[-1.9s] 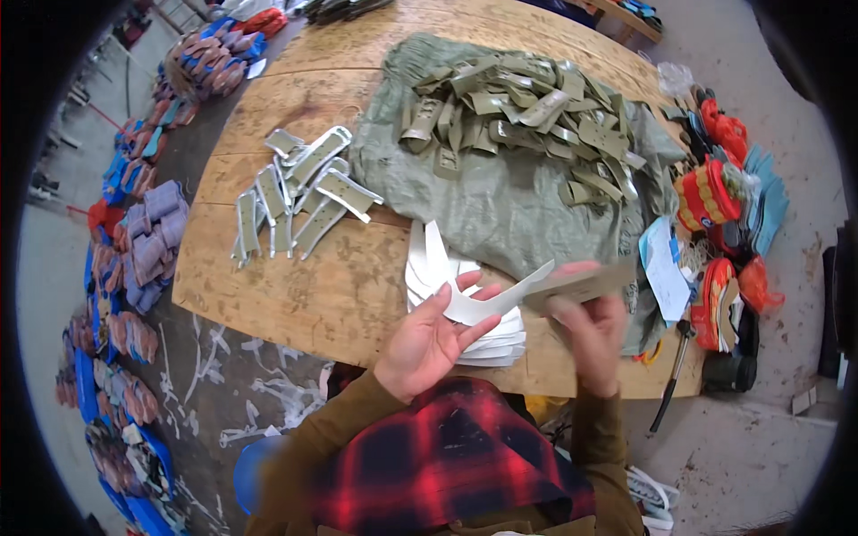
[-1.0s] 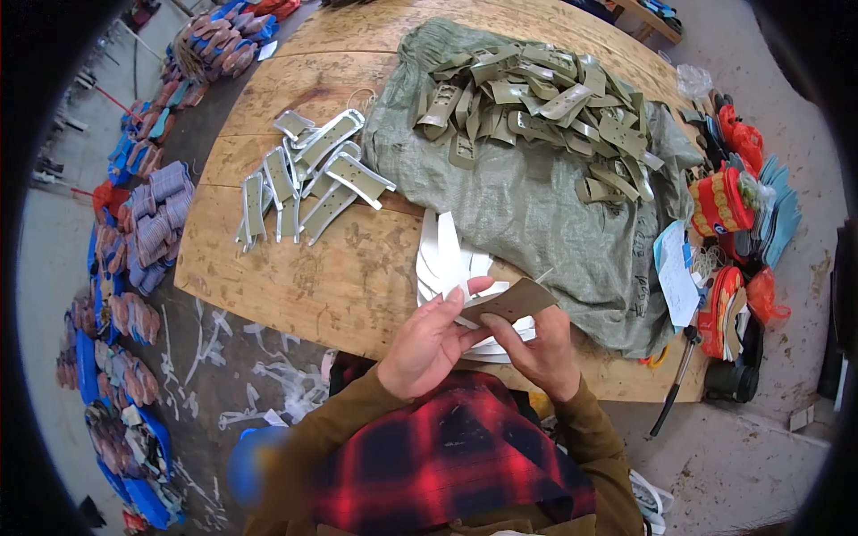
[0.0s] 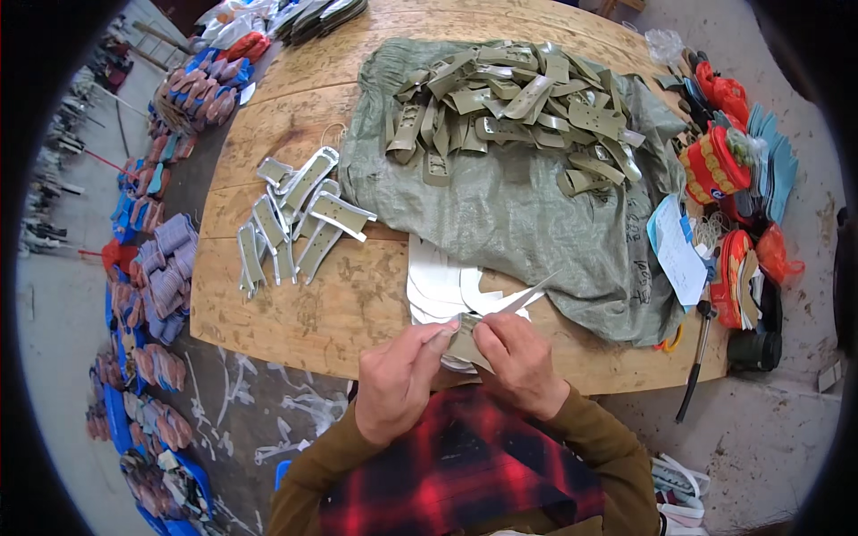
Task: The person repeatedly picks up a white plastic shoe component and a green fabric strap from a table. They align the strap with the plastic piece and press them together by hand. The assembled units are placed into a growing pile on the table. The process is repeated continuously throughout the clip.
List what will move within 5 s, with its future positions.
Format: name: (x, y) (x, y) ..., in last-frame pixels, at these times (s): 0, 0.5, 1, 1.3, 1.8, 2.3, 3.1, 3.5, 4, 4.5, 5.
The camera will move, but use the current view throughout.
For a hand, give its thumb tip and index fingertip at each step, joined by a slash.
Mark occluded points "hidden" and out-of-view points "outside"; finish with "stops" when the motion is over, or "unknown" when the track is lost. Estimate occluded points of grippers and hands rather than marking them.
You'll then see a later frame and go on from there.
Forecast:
white V-shaped plastic piece: (477, 320) (467, 321) (448, 353) (436, 360) (440, 363) (467, 343) (449, 323) (456, 320) (450, 311) (461, 340) (482, 336)
olive green strap: (465, 344) (458, 330) (475, 329) (466, 341) (470, 341) (474, 331) (449, 339) (460, 327) (456, 312) (455, 339) (481, 329)
left hand: (440, 342)/(446, 326) (416, 327)/(443, 319) (452, 319)/(464, 314) (458, 298)/(459, 312) (468, 294)/(462, 307) (477, 345)/(483, 318) (440, 339)/(435, 331) (444, 326)/(446, 315) (461, 326)/(457, 303) (455, 316)/(447, 317) (425, 281)/(420, 265)
right hand: (483, 348)/(478, 332) (473, 340)/(479, 335) (463, 358)/(463, 314) (464, 366)/(458, 330) (467, 367)/(462, 335) (474, 346)/(464, 317) (472, 311)/(458, 300) (486, 313)/(467, 306) (485, 306)/(471, 304) (474, 286)/(478, 310) (483, 327)/(503, 330)

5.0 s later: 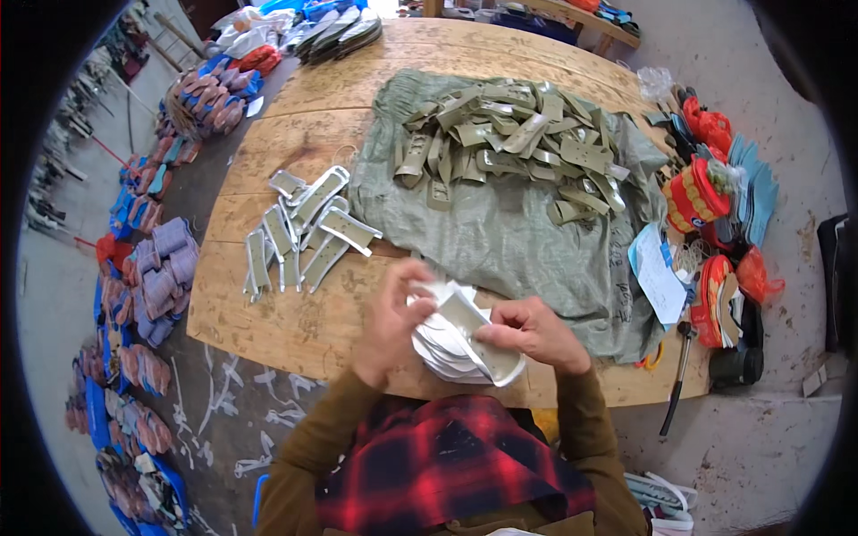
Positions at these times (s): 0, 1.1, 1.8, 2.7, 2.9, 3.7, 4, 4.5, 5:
white V-shaped plastic piece: (479, 343) (477, 337) (477, 302) (456, 328) (439, 297) (325, 202) stops
olive green strap: (479, 336) (482, 341) (474, 308) (464, 336) (438, 304) (323, 204) stops
white V-shaped plastic piece: hidden hidden hidden hidden (466, 329) (457, 306) (461, 314) (433, 309) (458, 326)
olive green strap: (583, 200) (583, 200) (583, 200) (583, 200) (583, 200) (583, 200) (587, 198) (572, 258) (572, 275)
left hand: (433, 288)/(428, 275) (462, 333)/(456, 331) (450, 306)/(468, 320) (467, 340)/(485, 353) (422, 306)/(450, 323) (461, 311)/(479, 307) (440, 294)/(461, 290) (408, 295)/(430, 281) (428, 304)/(461, 296)
right hand: (481, 334)/(498, 339) (492, 304)/(501, 309) (458, 323)/(465, 287) (479, 304)/(465, 293) (467, 318)/(456, 291) (487, 324)/(481, 310) (591, 197)/(607, 193) (584, 255)/(593, 246) (571, 282)/(571, 275)

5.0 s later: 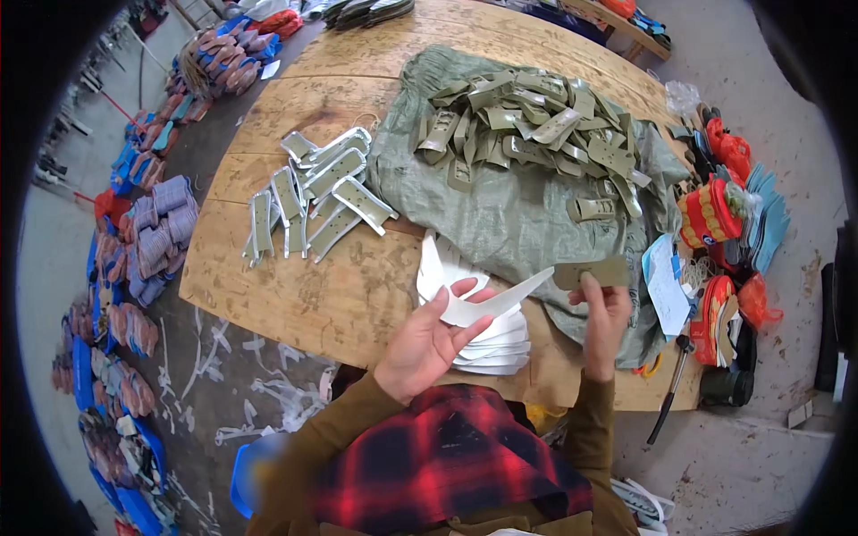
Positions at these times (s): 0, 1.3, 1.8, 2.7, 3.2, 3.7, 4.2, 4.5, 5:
white V-shaped plastic piece: (469, 312) (468, 324) (468, 309) (488, 317) (466, 347) (461, 338) (479, 324) (482, 304) (467, 318)
olive green strap: (590, 273) (508, 306) (494, 339) (494, 324) (509, 324) (489, 332) (484, 331) (467, 334) (472, 328)
left hand: (442, 287)/(475, 282) (457, 294)/(491, 293) (455, 297)/(449, 298) (462, 335)/(479, 307) (477, 318)/(484, 312) (469, 290)/(472, 291) (476, 341)/(502, 292) (466, 331)/(479, 314) (464, 325)/(464, 319)
right hand: (586, 280)/(586, 273) (498, 321)/(505, 295) (494, 356)/(500, 330) (488, 342)/(494, 326) (486, 341)/(489, 313) (481, 346)/(486, 331) (487, 339)/(483, 304) (495, 320)/(486, 300) (491, 312)/(482, 302)

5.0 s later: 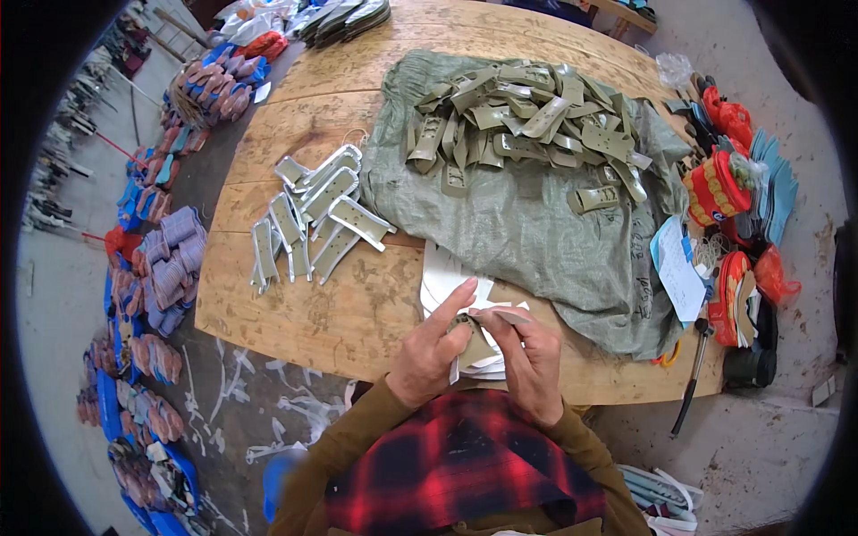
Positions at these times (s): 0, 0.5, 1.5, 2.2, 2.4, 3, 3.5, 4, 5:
white V-shaped plastic piece: (469, 328) (472, 320) (469, 326) (497, 352) (488, 349) (492, 350) (489, 340) (479, 325) (465, 316)
olive green strap: (469, 342) (469, 325) (468, 330) (497, 349) (488, 346) (497, 355) (494, 343) (479, 338) (472, 327)
left hand: (467, 336)/(465, 331) (458, 330)/(462, 314) (453, 279)/(469, 304) (475, 315)/(484, 317) (466, 317)/(473, 315) (487, 349)/(490, 367) (488, 338)/(491, 352) (449, 304)/(497, 349) (478, 357)/(481, 365)
right hand: (492, 321)/(483, 311) (560, 316)/(536, 298) (471, 324)/(482, 339) (511, 336)/(512, 322) (499, 333)/(499, 320) (505, 321)/(511, 323) (512, 287)/(496, 301) (509, 299)/(497, 292) (479, 295)/(474, 291)

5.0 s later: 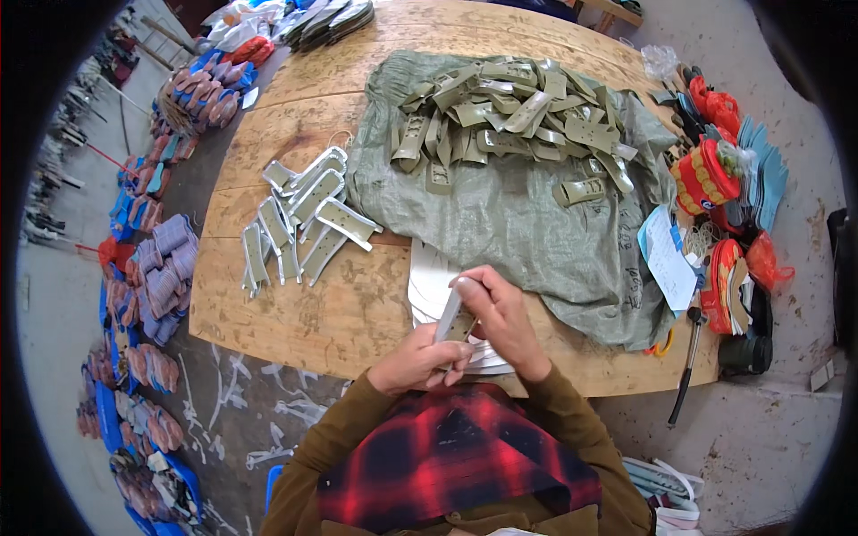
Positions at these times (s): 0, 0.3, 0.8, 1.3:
white V-shaped plastic piece: (450, 312) (446, 311) (316, 193) (316, 193)
olive green strap: (459, 323) (444, 323) (314, 197) (314, 197)
white V-shaped plastic piece: hidden (443, 305) (443, 305) (430, 280)
left hand: (466, 352)/(469, 360) (457, 350)/(472, 336) (364, 261)/(348, 236) (434, 320)/(440, 319)
right hand: (464, 291)/(459, 288) (512, 268)/(483, 273) (464, 322)/(468, 303) (472, 305)/(461, 290)

